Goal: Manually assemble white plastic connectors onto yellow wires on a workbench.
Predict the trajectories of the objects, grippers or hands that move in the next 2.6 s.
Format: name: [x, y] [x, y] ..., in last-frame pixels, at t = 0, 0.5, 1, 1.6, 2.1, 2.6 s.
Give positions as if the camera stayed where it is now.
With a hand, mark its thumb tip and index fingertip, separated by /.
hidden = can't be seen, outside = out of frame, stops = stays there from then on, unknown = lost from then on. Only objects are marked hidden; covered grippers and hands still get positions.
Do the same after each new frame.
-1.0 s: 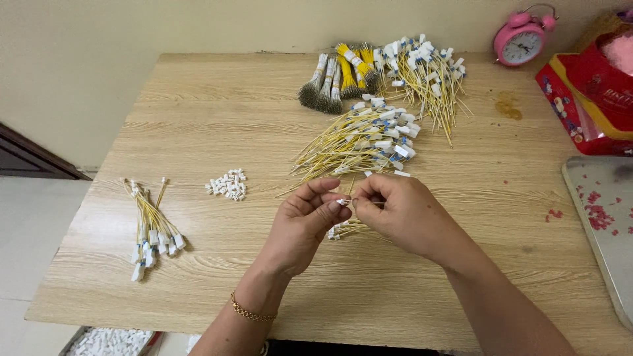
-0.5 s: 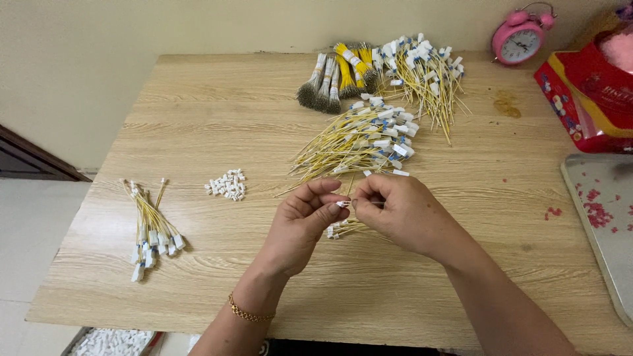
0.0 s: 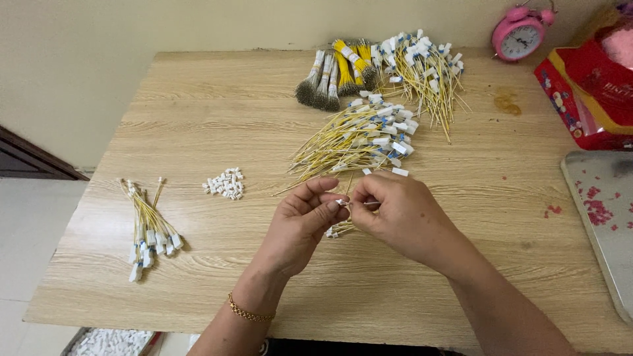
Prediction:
yellow wire with blue and white plug: hidden hidden hidden hidden [386, 157] [365, 185]
left hand: [334, 205]/[332, 182] [339, 207]/[337, 182] [345, 207]/[344, 187] [335, 214]/[340, 199] [331, 222]/[333, 212] [367, 195]/[361, 170]
right hand: [353, 210]/[360, 211] [357, 212]/[364, 215] [356, 210]/[363, 213] [387, 199]/[382, 198] [390, 162]/[391, 159] [375, 189]/[373, 181]

